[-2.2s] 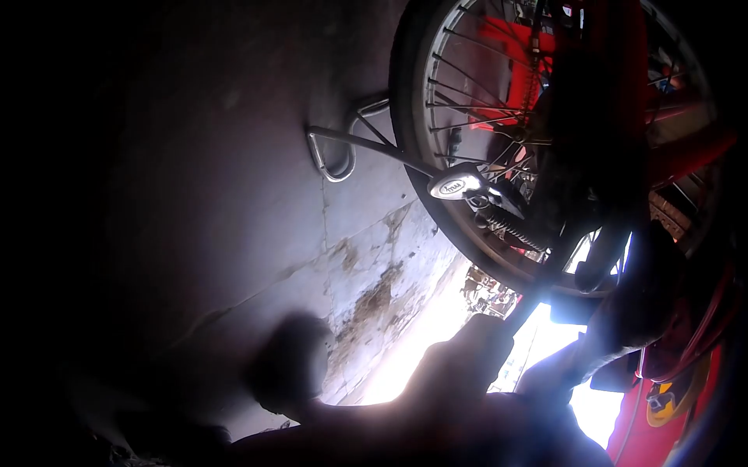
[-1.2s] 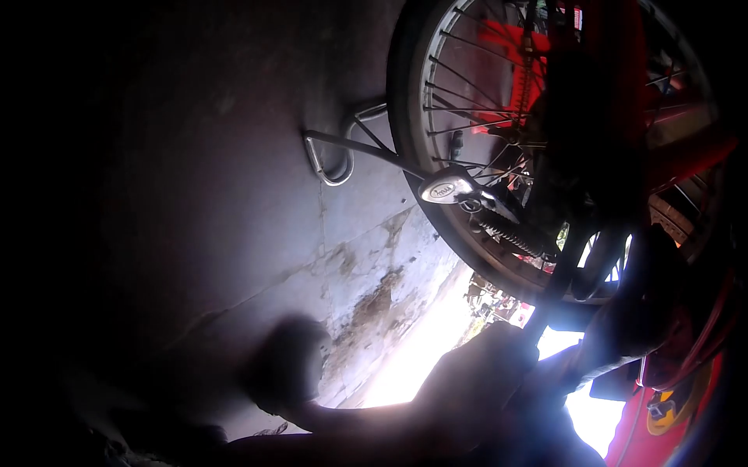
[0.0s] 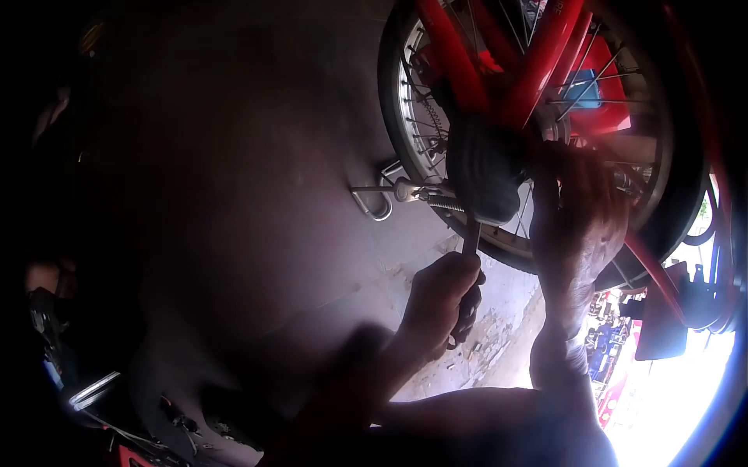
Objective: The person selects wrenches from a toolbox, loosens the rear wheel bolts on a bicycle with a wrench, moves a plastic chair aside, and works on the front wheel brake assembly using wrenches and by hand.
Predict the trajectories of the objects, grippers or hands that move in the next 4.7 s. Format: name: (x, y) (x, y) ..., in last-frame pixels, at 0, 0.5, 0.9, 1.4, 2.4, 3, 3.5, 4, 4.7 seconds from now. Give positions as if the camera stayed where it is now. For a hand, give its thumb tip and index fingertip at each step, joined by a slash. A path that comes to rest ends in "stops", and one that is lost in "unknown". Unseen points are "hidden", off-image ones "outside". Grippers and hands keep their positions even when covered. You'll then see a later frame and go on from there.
silver combination wrench: (471, 239) (487, 246) (485, 259) (482, 247) (435, 230) (405, 220) (394, 247) (499, 239) (502, 236)
left hand: (473, 260)/(475, 281) (488, 247)/(496, 277) (491, 258)/(487, 269) (490, 132)/(472, 146) (486, 143)/(473, 152) (490, 144)/(473, 154) (266, 216)/(251, 217) (235, 244)/(222, 231) (230, 255)/(221, 245)
right hand: (551, 162)/(552, 146) (557, 167)/(555, 150) (471, 315)/(455, 288) (474, 282)/(468, 288) (424, 244)/(410, 254) (391, 213)/(379, 203) (408, 290)/(387, 298) (488, 280)/(475, 289) (461, 297)/(464, 292)

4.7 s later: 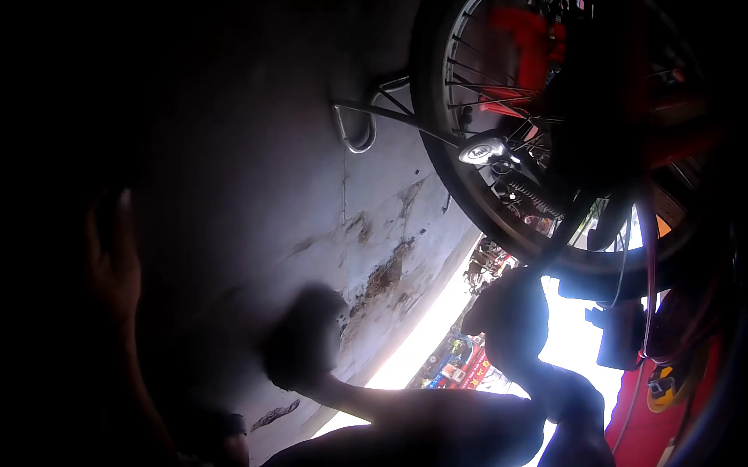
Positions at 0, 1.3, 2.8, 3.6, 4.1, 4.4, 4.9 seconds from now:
silver combination wrench: (557, 243) (497, 207) (493, 141) (429, 126) (414, 87) (429, 87) (478, 109)
left hand: (118, 205)/(104, 186) (451, 237)/(454, 199) (458, 149)/(443, 149) (290, 49)/(310, 102) (368, 14)/(367, 36) (387, 12)/(382, 37) (428, 114)/(411, 89)
right hand: (488, 298)/(493, 293) (628, 185)/(640, 165) (631, 184)/(649, 163) (641, 189)/(659, 168) (642, 203)/(654, 182) (643, 198)/(652, 177) (655, 196)/(667, 180)

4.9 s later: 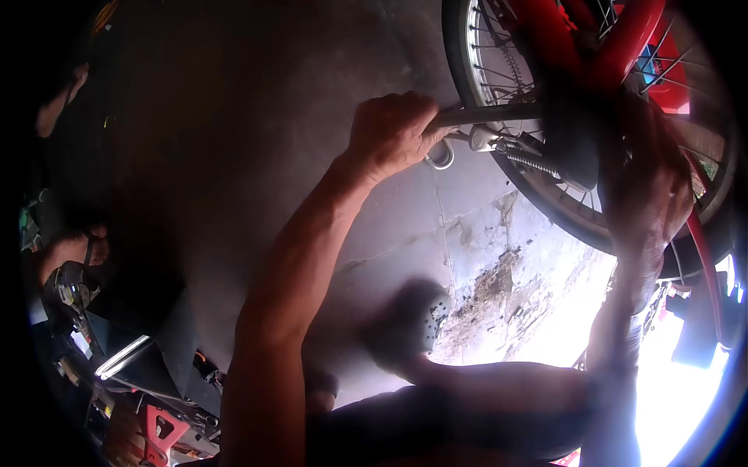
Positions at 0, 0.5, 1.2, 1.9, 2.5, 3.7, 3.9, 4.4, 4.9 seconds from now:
silver combination wrench: (473, 116) (426, 179) (546, 224) (555, 214) (542, 218) (497, 196) (465, 211) (405, 243) (422, 237)
left hand: (445, 129)/(424, 119) (415, 231)/(420, 236) (519, 257)/(516, 266) (532, 239)/(529, 265) (558, 242)/(546, 245) (524, 122)/(508, 132) (457, 253)/(457, 243) (369, 211)/(350, 189) (379, 224)/(389, 219)
right hand: (617, 117)/(617, 94) (596, 118)/(598, 96) (603, 124)/(612, 101) (607, 129)/(619, 102) (522, 265)/(515, 239) (480, 230)/(453, 245) (449, 264)/(439, 241) (448, 288)/(448, 285) (452, 265)/(471, 264)

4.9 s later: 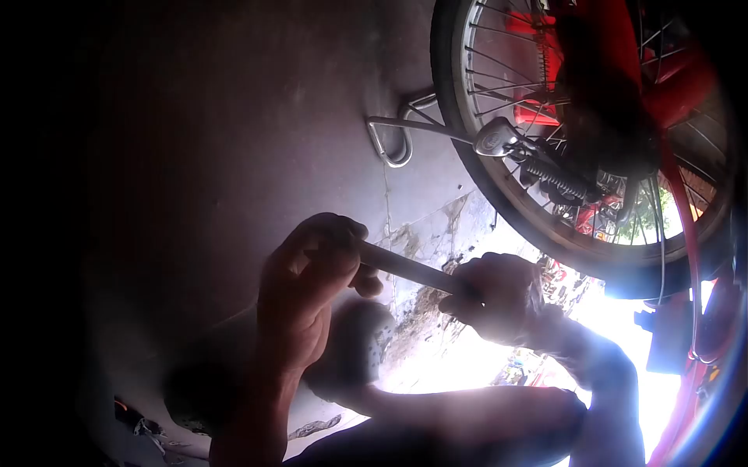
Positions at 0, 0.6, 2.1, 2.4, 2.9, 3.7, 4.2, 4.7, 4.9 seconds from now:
silver combination wrench: (406, 267) (538, 198) (487, 110) (489, 107) (485, 114) (492, 81) (528, 24) outside (180, 202)
left hand: (349, 254)/(359, 241) (513, 261)/(514, 247) (421, 93)/(405, 116) (409, 69)/(405, 89) (324, 58)/(354, 109) outside/(366, 17) outside unknown
right hand: (440, 301)/(463, 297) (432, 336)/(427, 316) (370, 139)/(368, 146) (574, 333)/(564, 285) (662, 66)/(649, 65) (679, 139)/(654, 130) (708, 117)/(681, 110) (709, 222)/(717, 188) (574, 280)/(572, 275)

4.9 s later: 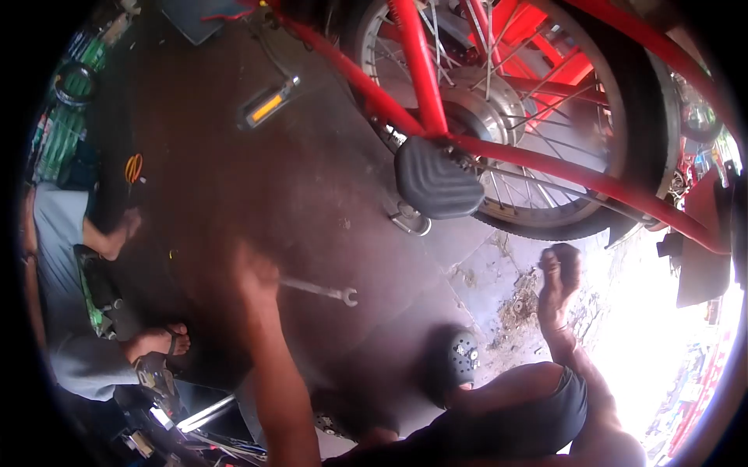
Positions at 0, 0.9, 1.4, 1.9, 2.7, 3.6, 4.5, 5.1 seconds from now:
silver combination wrench: (304, 286) (344, 333) (347, 334) (343, 334) (267, 393) hidden hidden hidden
red bicycle: (437, 128) (431, 124) (418, 121) (419, 116) outside hidden hidden hidden
left hand: (236, 240)/(246, 262) (290, 279)/(298, 301) (297, 278)/(303, 300) (295, 278)/(302, 299) (185, 237)/(192, 297) unknown
right hand: (547, 254)/(553, 249) (525, 236)/(545, 217) (533, 225)/(552, 213) (476, 214)/(476, 206) (380, 351)/(383, 282) unknown

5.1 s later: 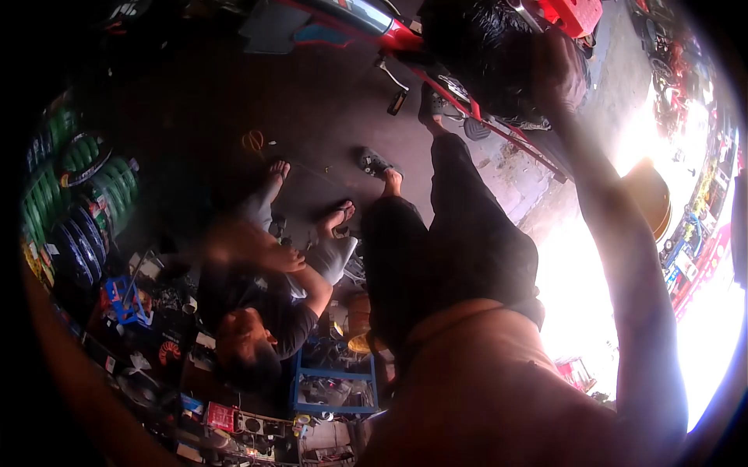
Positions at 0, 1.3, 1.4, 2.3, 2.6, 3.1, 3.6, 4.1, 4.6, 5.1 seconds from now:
silver combination wrench: hidden hidden hidden hidden hidden hidden (488, 264) (466, 294) (475, 280) (447, 275)
red bicycle: (427, 58) (423, 54) (419, 54) (405, 45) (406, 49) (416, 55) (464, 91) stops
right hand: (536, 39)/(544, 34) (536, 39)/(542, 32) (536, 37)/(542, 31) (542, 41)/(548, 39) (544, 41)/(547, 38) (547, 47)/(553, 43) (491, 274)/(480, 273) (495, 271)/(495, 267) (462, 285)/(463, 277) (426, 257)/(427, 248)

